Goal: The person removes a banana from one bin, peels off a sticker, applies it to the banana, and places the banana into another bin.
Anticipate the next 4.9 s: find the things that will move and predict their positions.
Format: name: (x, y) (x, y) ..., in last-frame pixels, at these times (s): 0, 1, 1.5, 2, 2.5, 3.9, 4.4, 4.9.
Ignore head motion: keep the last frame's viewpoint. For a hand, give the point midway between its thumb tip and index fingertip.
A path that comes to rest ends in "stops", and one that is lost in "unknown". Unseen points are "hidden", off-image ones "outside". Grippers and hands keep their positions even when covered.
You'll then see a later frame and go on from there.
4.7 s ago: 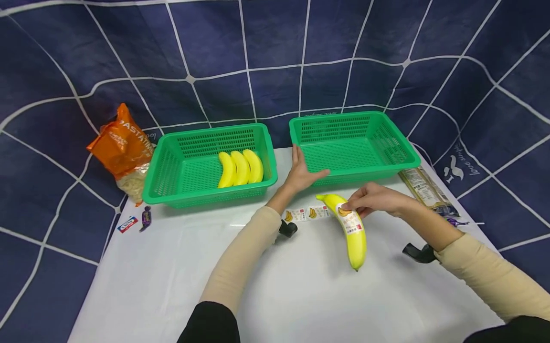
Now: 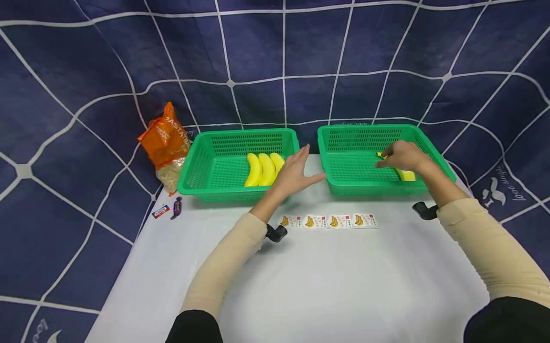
left hand: (314, 158) (200, 166) (189, 173) stops
right hand: (378, 161) (351, 169) (341, 170) (304, 165) (266, 159) (250, 152) (246, 159) (244, 165)

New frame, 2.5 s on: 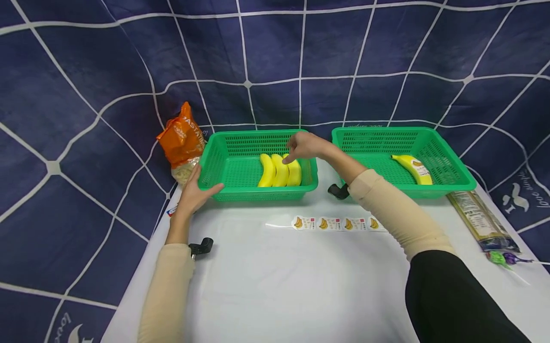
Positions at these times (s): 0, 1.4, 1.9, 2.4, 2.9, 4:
yellow banana: (268, 171) (268, 172) (266, 173) (264, 175) (265, 173) (271, 158)
right hand: (283, 159) (265, 153) (260, 160) (258, 165) (259, 163) (269, 144)

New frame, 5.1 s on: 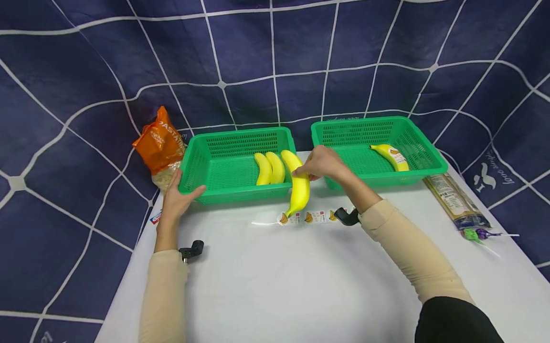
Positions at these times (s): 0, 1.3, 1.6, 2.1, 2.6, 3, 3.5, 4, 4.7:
strip of banana stickers: (313, 217) (313, 217) (313, 217) (313, 217) (313, 217) (313, 217) (313, 217) (313, 217) (303, 211)

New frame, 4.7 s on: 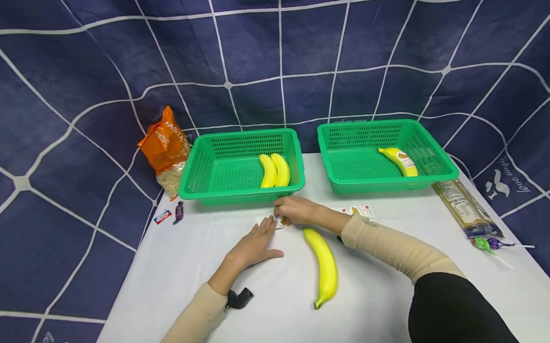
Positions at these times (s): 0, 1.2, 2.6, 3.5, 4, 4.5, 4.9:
white sticker with banana picture: (286, 223) (287, 224) (299, 221) (316, 225) (324, 234) (329, 254) (329, 256)
right hand: (279, 224) (279, 226) (291, 222) (312, 219) (321, 225) (325, 243) (325, 246)

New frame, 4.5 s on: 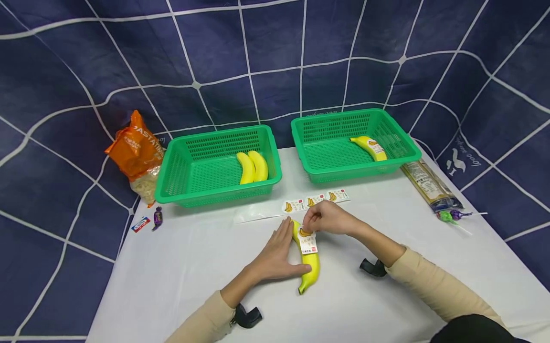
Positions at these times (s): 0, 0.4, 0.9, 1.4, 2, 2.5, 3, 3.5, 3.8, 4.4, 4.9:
right hand: (303, 231) (303, 235) (303, 236) (302, 238) (301, 238) (303, 244) (309, 254) (318, 266) stops

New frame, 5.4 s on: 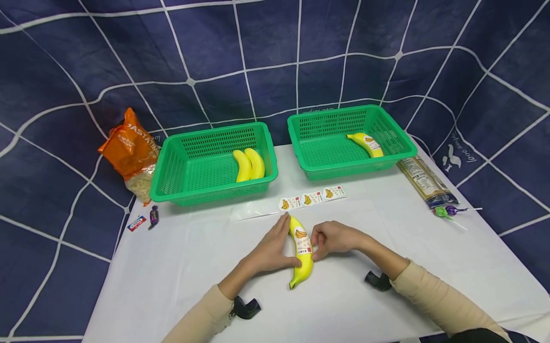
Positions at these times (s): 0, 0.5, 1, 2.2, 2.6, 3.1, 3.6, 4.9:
yellow banana: (304, 251) (303, 250) (302, 250) (313, 253) (317, 252) (320, 253) (328, 243) (355, 132)
white sticker with banana picture: (302, 241) (301, 242) (299, 242) (311, 243) (315, 244) (318, 244) (326, 235) (351, 125)
left hand: (294, 240) (293, 242) (292, 243) (306, 165) (308, 151) stops
right hand: (312, 256) (302, 239) (297, 242) (309, 245) (312, 245) (314, 244) (322, 234) (349, 121)

